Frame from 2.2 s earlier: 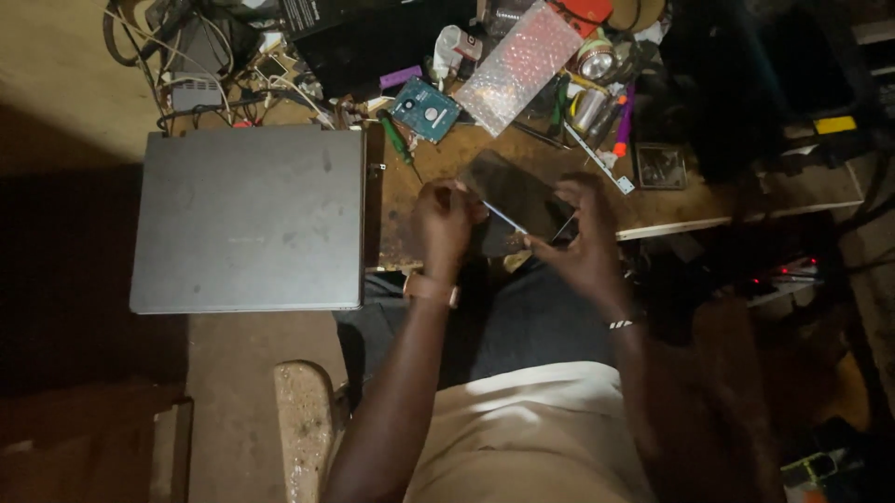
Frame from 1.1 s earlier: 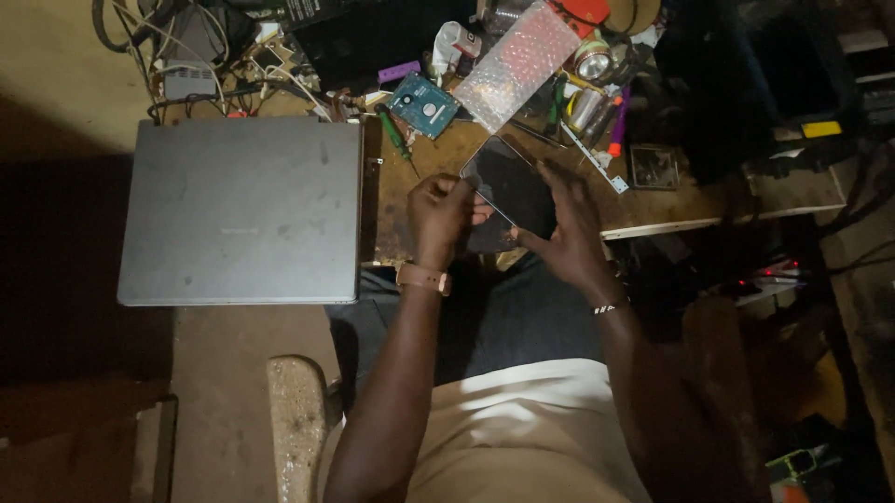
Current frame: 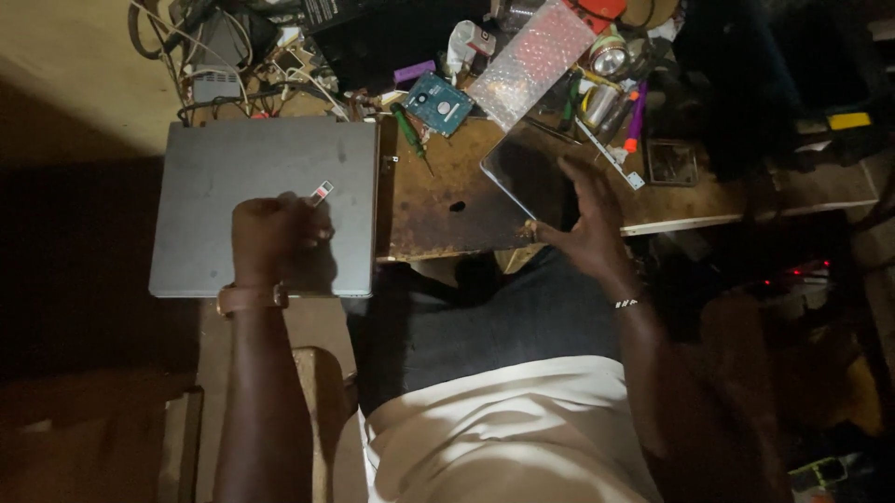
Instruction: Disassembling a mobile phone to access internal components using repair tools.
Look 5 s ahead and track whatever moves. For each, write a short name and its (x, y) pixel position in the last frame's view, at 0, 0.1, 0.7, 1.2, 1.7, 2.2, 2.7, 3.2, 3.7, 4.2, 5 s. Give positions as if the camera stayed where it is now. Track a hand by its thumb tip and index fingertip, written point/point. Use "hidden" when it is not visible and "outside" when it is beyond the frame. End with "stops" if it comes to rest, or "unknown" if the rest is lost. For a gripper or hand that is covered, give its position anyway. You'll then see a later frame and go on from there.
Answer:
black smartphone: (531, 179) (530, 183) (481, 258) (473, 265) (480, 270) (502, 285) (524, 309) (529, 308) (524, 318) (540, 335) (550, 328)
left hand: (301, 199)/(313, 217) (288, 201)/(289, 215) (508, 253)/(475, 233) (500, 259)/(474, 240) (513, 266)/(480, 228) (491, 261)/(470, 235) (523, 273)/(507, 251) (576, 341)/(525, 269) (556, 354)/(522, 276) (559, 383)/(542, 297) (566, 371)/(561, 295)
right hand: (534, 223)/(562, 154) (534, 227)/(562, 157) (520, 344)/(512, 289) (513, 347)/(502, 303) (512, 346)/(504, 327) (524, 344)/(521, 339) (548, 305)/(548, 250) (569, 288)/(558, 243) (571, 303)/(556, 275) (581, 310)/(558, 291) (609, 333)/(573, 288)

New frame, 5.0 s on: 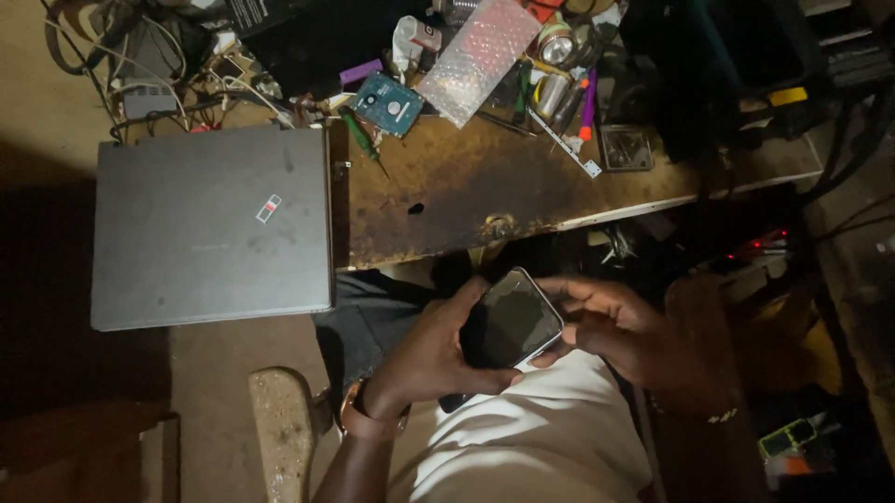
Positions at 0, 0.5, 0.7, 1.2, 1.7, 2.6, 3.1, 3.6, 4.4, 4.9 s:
black smartphone: (503, 333) (500, 336) (501, 337) (505, 350) (502, 257) (456, 299) (478, 311) (463, 306) (476, 310) (488, 333)
left hand: (520, 376)/(513, 297) (520, 373)/(502, 286) (509, 386)/(490, 293) (497, 403)/(501, 324) (464, 240)/(423, 193) (472, 261)/(429, 231) (501, 280)/(463, 238) (484, 269)/(446, 232) (506, 285)/(464, 230) (494, 293)/(488, 249)
right hand: (562, 332)/(526, 288) (550, 327)/(514, 295) (550, 335)/(516, 315) (546, 357)/(512, 301) (551, 332)/(559, 268) (499, 365)/(489, 327) (528, 380)/(511, 345) (502, 379)/(488, 341) (497, 384)/(490, 362) (514, 359)/(510, 343)

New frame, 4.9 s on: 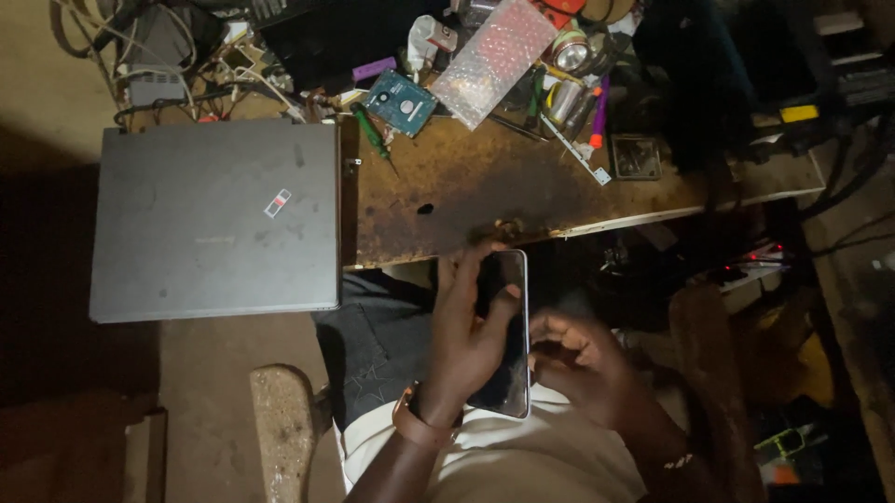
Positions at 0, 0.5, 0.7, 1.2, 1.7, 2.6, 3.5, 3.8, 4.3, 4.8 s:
black smartphone: (501, 333) (506, 351) (506, 355) (505, 315) (510, 325) (508, 327) (511, 327) (510, 332) (510, 339) (505, 351)
left hand: (510, 292)/(505, 247) (497, 323)/(513, 265) (501, 329)/(518, 271) (527, 361)/(479, 269) (516, 375)/(493, 279) (499, 388)/(496, 267) (506, 392)/(499, 272) (501, 397)/(498, 274) (507, 406)/(502, 279) (487, 411)/(509, 292)
right hand: (524, 359)/(520, 343) (525, 334)/(516, 322) (523, 336)/(513, 288) (528, 316)/(530, 268) (555, 324)/(533, 286) (559, 322)/(536, 293) (559, 313)/(532, 300) (560, 320)/(537, 307) (556, 336)/(542, 320) (550, 350)/(537, 344)

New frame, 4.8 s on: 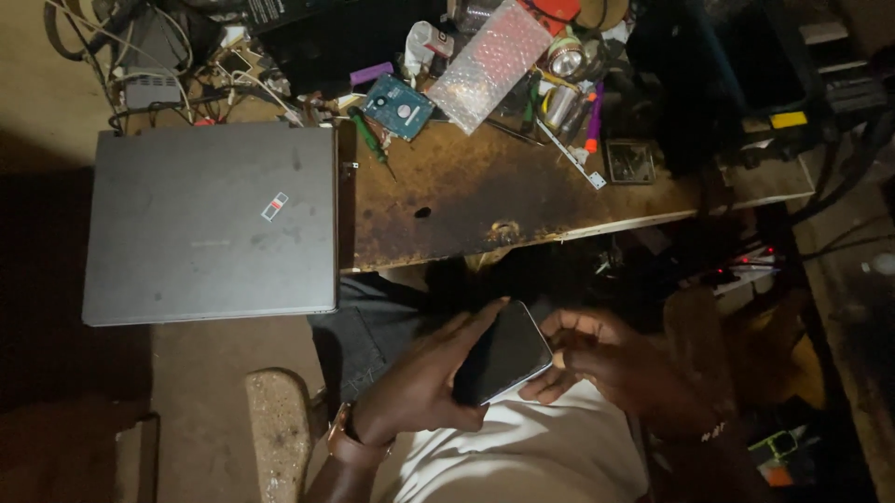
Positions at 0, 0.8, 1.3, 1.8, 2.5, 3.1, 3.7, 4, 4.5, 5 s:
black smartphone: (501, 355) (525, 373) (521, 382) (524, 455) (488, 460) (560, 488) (544, 483) (530, 485) (516, 468) (477, 445)
left hand: (483, 416)/(504, 297) (545, 429)/(497, 304) (531, 449)/(492, 318) (521, 496)/(511, 385) (494, 493)/(478, 384) (524, 471)/(539, 424) (515, 480)/(526, 417) (498, 491)/(512, 422) (519, 494)/(499, 402) (511, 471)/(453, 379)
right hand: (545, 353)/(532, 348) (557, 372)/(542, 312) (576, 382)/(544, 339) (567, 460)/(544, 439) (539, 470)/(517, 431) (578, 458)/(535, 450) (546, 447)/(525, 444) (549, 471)/(516, 448) (552, 478)/(530, 470) (498, 441)/(479, 423)

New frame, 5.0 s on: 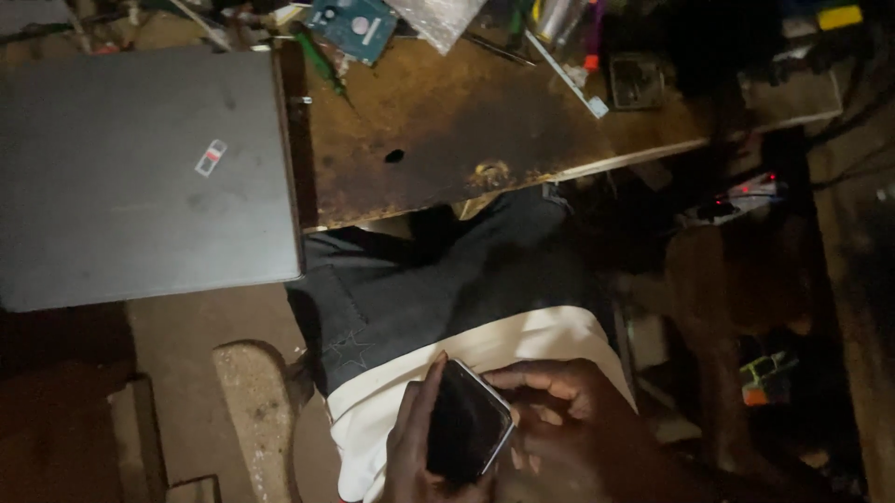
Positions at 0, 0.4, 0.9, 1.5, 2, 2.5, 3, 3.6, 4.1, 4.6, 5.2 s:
black smartphone: (467, 423) (431, 406) (420, 409) (419, 331) (426, 329) (427, 326) (431, 329) (452, 352) (452, 353) (430, 377) (415, 368)
lavender phone back cover: hidden hidden hidden hidden hidden hidden hidden (483, 348) (532, 345) (513, 117) (436, 152)
left hand: (505, 448)/(439, 350) (450, 439)/(421, 346) (439, 406)/(410, 342) (416, 315)/(391, 263) (425, 317)/(386, 264) (430, 316)/(380, 263) (446, 321)/(397, 262) (443, 342)/(475, 290) (407, 343)/(469, 323) (379, 367)/(464, 291) (364, 355)/(450, 282)
right hand: (491, 422)/(469, 399) (445, 410)/(436, 363) (425, 408)/(415, 348) (459, 418)/(434, 350) (466, 404)/(441, 355) (480, 411)/(447, 362) (473, 365)/(455, 310) (496, 292)/(487, 236) (555, 265)/(530, 230) (573, 117)/(576, 109) (491, 218)/(480, 185)

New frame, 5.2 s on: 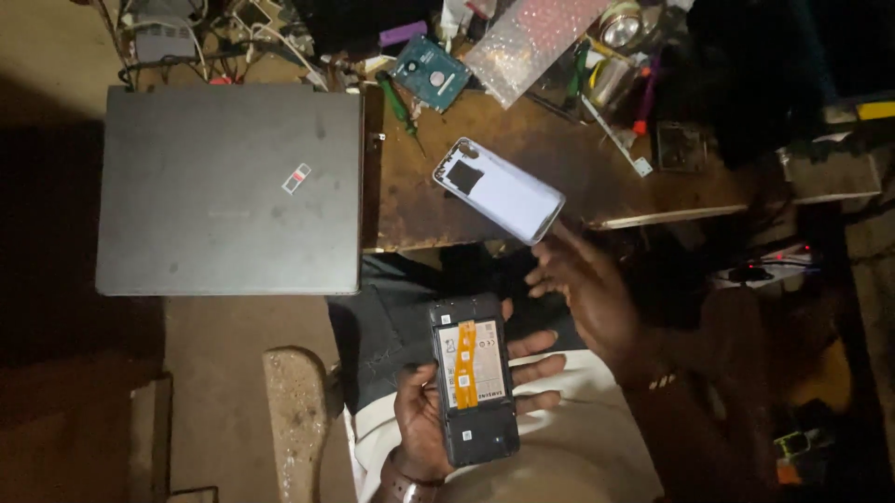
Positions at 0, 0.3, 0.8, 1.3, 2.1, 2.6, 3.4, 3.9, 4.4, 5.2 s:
black smartphone: (473, 380) (483, 387) (484, 388) (479, 306) (412, 248) (409, 220) (411, 154) (408, 150) (408, 150) (399, 150)
lavender phone back cover: (499, 190) (490, 191) (474, 175) stops
green screwdriver: (400, 110) (400, 110) (400, 110) (400, 110) (400, 110) (425, 75) (492, 218) (486, 215) (485, 217) hidden
left hand: (430, 361)/(507, 306) (441, 367)/(519, 312) (442, 367)/(510, 359) (360, 374)/(444, 242) (356, 238)/(442, 199) (373, 218)/(414, 184) (360, 157)/(436, 133) (362, 156)/(445, 136) (363, 155)/(447, 136) (356, 157)/(431, 133)
right hand: (542, 254)/(533, 223) (540, 249)/(524, 192) (508, 263)/(481, 238) (538, 267)/(523, 251) (434, 126)/(430, 119) (406, 93)/(416, 110) (498, 226)/(488, 206) (497, 219)/(484, 203) (492, 226)/(481, 206) (445, 209)/(424, 188)

